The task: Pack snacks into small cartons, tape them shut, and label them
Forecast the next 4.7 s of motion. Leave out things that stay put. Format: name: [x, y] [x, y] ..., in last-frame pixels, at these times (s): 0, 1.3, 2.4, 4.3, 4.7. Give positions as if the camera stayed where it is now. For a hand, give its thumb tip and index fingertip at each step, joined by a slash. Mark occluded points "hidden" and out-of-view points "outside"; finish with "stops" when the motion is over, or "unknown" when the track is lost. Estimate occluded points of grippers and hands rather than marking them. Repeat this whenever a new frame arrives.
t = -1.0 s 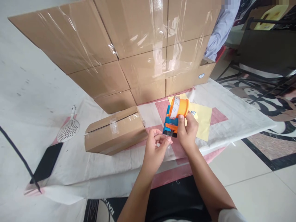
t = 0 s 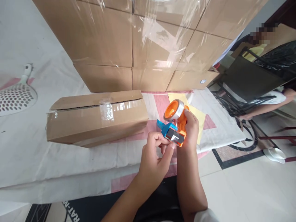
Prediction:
orange and blue tape dispenser: [174, 122] [163, 128] [160, 99] stops
small brown carton: [97, 118] [97, 118] [97, 118] [107, 121] [109, 119]
strip of clear tape: hidden [159, 145] [150, 143] [106, 104] [106, 107]
left hand: [172, 143]/[165, 144] [160, 140]/[151, 143] [154, 144]/[142, 144] [101, 95]/[90, 90] [104, 99]/[88, 89]
right hand: [186, 107]/[182, 119] [171, 116]/[173, 124] [165, 126]/[158, 126] [95, 202]/[92, 207] [99, 183]/[94, 189]

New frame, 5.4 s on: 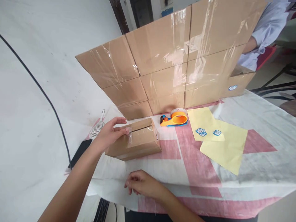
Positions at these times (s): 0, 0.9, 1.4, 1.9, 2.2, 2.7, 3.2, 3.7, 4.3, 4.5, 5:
small brown carton: [134, 139] [136, 139] [127, 137] stops
yellow sheet with blue labels: [205, 125] [205, 125] [205, 125] [200, 126] [198, 125] [202, 123] [202, 126] [188, 112] [188, 108] [190, 111] [195, 125]
left hand: [131, 129]/[127, 122] [129, 129]/[123, 128] [139, 158]/[138, 139] [161, 155]/[164, 152] [197, 140]/[195, 134] [197, 130]/[198, 122] unknown
right hand: [127, 185]/[126, 189] [127, 186]/[127, 190] [202, 151]/[197, 153] [212, 134]/[213, 127] [203, 135]/[201, 132] [200, 120]/[202, 131] [210, 123]/[205, 131] [213, 124]/[219, 121] [192, 127]/[196, 120] [195, 127]/[212, 111] [198, 132]/[198, 124]

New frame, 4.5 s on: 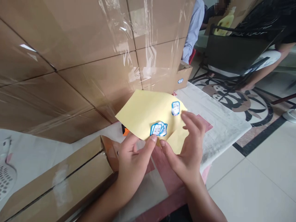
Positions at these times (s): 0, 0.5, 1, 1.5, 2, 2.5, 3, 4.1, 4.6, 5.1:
yellow sheet with blue labels: [152, 116] [162, 132] [157, 162] [157, 143] [158, 141] [158, 148] [169, 147] [162, 127] stops
small blue and white label: hidden hidden [159, 142] [158, 138] [157, 140] [156, 144] [145, 143] [143, 205] [143, 193] [132, 165]
left hand: [155, 135]/[156, 133] [156, 141]/[155, 141] [156, 136]/[149, 125] [157, 147]/[161, 139] [155, 152]/[159, 151] [152, 146]/[152, 153] [137, 142]/[136, 152] [138, 211]/[143, 216] [138, 193]/[140, 197] unknown
right hand: [162, 138]/[176, 116] [166, 143]/[164, 136] [166, 142]/[167, 153] [164, 143]/[163, 150] [162, 148]/[161, 154] [162, 146]/[163, 153] [179, 140]/[181, 150] [145, 210]/[142, 220] [147, 193]/[144, 198] [138, 164]/[134, 168]

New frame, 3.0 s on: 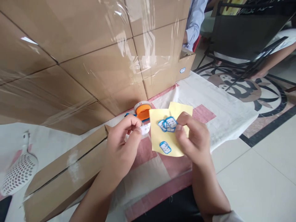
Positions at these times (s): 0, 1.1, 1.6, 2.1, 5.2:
small brown carton: [69, 173] [69, 173] [69, 173] [69, 173] [193, 64]
yellow sheet with blue labels: [168, 131] [162, 115] stops
small blue and white label: [145, 129] [146, 183] [146, 175] [135, 151] [195, 78]
left hand: [138, 128]/[137, 137] [141, 188]/[146, 192] [141, 175]/[143, 178] unknown
right hand: [178, 126]/[180, 134] [147, 187]/[145, 195] [149, 175]/[147, 179] [141, 150]/[137, 153] [190, 87]/[200, 69]

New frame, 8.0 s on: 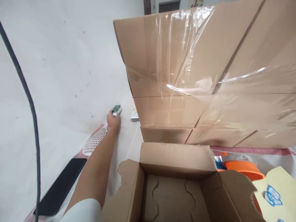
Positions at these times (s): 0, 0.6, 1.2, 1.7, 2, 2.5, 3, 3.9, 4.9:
small brown carton: hidden hidden [180, 187] [184, 200] [190, 210] [190, 220] outside outside outside
green and white snack packet: [117, 110] [98, 194] outside hidden hidden hidden hidden hidden hidden

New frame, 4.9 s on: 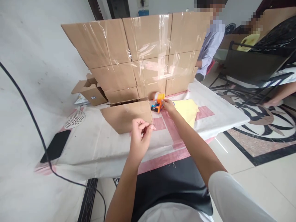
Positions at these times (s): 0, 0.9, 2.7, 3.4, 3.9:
small brown carton: [126, 116] [132, 115] [133, 111] stops
yellow sheet with blue labels: [185, 107] [185, 107] hidden [172, 120] [162, 119]
strip of clear tape: [152, 126] [131, 104] [130, 107] stops
left hand: [151, 127]/[145, 127] [130, 112]/[125, 100] [137, 122]/[135, 113] [172, 119]/[170, 119] [170, 124]/[167, 119]

